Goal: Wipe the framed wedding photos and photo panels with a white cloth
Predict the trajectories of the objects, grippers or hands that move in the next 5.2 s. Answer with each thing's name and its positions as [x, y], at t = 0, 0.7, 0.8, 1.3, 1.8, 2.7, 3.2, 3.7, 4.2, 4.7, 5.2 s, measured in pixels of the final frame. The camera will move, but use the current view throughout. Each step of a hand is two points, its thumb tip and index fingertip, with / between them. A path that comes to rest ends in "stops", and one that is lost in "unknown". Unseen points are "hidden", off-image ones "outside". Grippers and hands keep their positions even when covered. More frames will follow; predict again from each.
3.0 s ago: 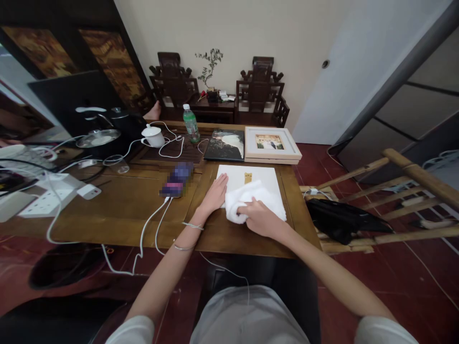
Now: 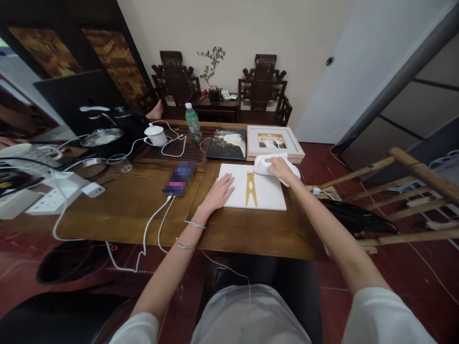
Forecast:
white cloth: [274, 166] [279, 185] [275, 175] [279, 184] [277, 184] [275, 197] [260, 176] [256, 191] [258, 180] [255, 189] [256, 184]
right hand: [273, 169]/[265, 168] [278, 190]/[270, 190] [275, 177]/[267, 175] [281, 193]/[274, 196] [280, 189]/[274, 191] [287, 203]/[283, 206] [255, 187]/[243, 185] [259, 202]/[245, 202] [253, 191]/[242, 189] [256, 199]/[245, 200] [253, 202]/[239, 200]

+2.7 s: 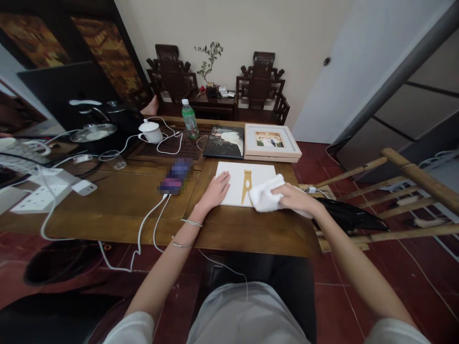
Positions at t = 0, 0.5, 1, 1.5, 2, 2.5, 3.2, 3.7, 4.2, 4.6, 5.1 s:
white cloth: [272, 195] [257, 174] [253, 189] [255, 178] [252, 187] [253, 182] [251, 169] [240, 194] [243, 162] [247, 162] [280, 189]
right hand: [283, 201]/[279, 204] [252, 185]/[240, 183] [256, 200]/[242, 200] [250, 189]/[239, 187] [253, 197]/[241, 198] [250, 200]/[236, 198] [244, 178]/[234, 175] [245, 201]/[235, 208] [236, 165]/[228, 162] [242, 163]/[236, 161] [288, 197]/[282, 198]

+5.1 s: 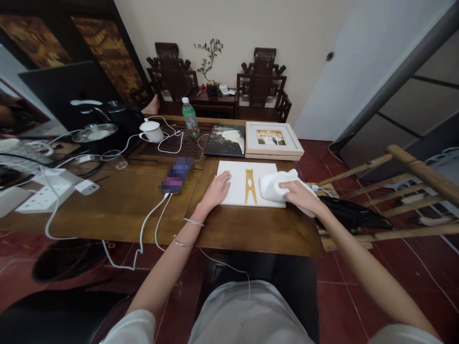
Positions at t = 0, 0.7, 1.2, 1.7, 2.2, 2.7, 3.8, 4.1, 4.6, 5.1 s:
white cloth: [282, 188] [273, 163] [284, 201] [281, 199] [278, 197] [272, 171] [254, 165] [254, 171] [251, 190] [251, 175]
right hand: [290, 196]/[284, 197] [274, 164]/[265, 162] [289, 213]/[285, 216] unknown

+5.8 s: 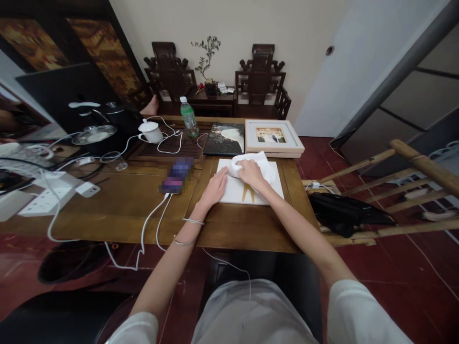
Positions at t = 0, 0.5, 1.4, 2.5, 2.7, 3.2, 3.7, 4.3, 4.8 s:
white cloth: [249, 167] [240, 192] [237, 160] [274, 165] [273, 162] [282, 197] [272, 162] [281, 196] [274, 163]
left hand: [226, 176]/[230, 168] [222, 172]/[229, 169] [231, 182]/[235, 179] [231, 183]/[234, 176] [231, 182]/[234, 175] [232, 182]/[234, 176] [231, 182]/[234, 176] stops
right hand: [241, 171]/[235, 167] [238, 202]/[230, 206] [229, 160]/[227, 157] [273, 167]/[264, 162] [272, 163]/[264, 160] [287, 210]/[282, 213] [270, 160]/[262, 158] [286, 207]/[280, 211] [271, 168]/[263, 167]

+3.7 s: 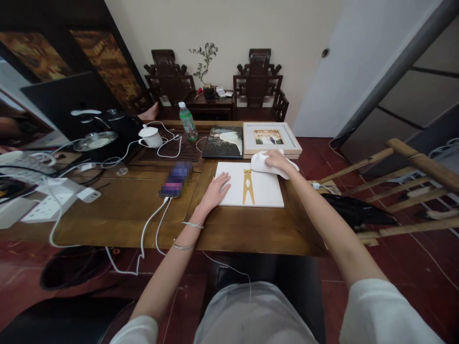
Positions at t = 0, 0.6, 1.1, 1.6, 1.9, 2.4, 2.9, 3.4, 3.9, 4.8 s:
white cloth: [270, 163] [280, 198] [272, 165] [278, 198] [270, 169] [254, 194] [253, 167] [251, 200] [251, 168] [247, 163]
right hand: [268, 162]/[261, 160] [285, 208]/[279, 212] [269, 170]/[262, 169] [283, 207]/[277, 210] [268, 170]/[259, 166] [254, 211]/[241, 212] [247, 170]/[238, 168] [251, 214]/[239, 218] [243, 173]/[235, 171] [237, 166]/[231, 163]

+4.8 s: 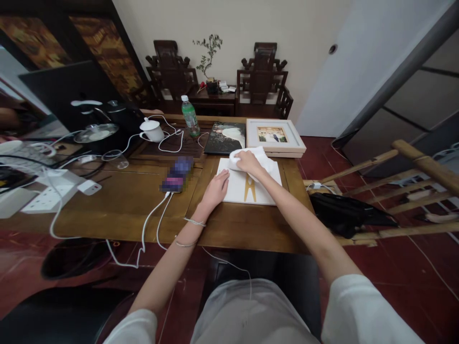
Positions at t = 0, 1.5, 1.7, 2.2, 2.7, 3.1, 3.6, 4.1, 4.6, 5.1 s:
white cloth: [250, 161] [276, 163] [276, 163] [281, 195] [263, 168] [256, 200] [255, 167] [254, 183] [243, 182] [257, 164]
left hand: [228, 180]/[232, 175] [227, 180]/[232, 175] [227, 180]/[232, 175] [227, 181]/[233, 175] [228, 180]/[232, 175] [228, 181]/[233, 175] [228, 180]/[234, 175] [229, 180]/[233, 175] [220, 171]/[227, 164] [231, 183]/[238, 178]
right hand: [240, 163]/[233, 159] [275, 165]/[266, 164] [273, 167]/[264, 165] [284, 207]/[278, 209] [259, 170]/[249, 168] [261, 214]/[254, 218] [249, 170]/[240, 168] [253, 191]/[242, 193] [241, 197]/[234, 203] [249, 167]/[242, 165]

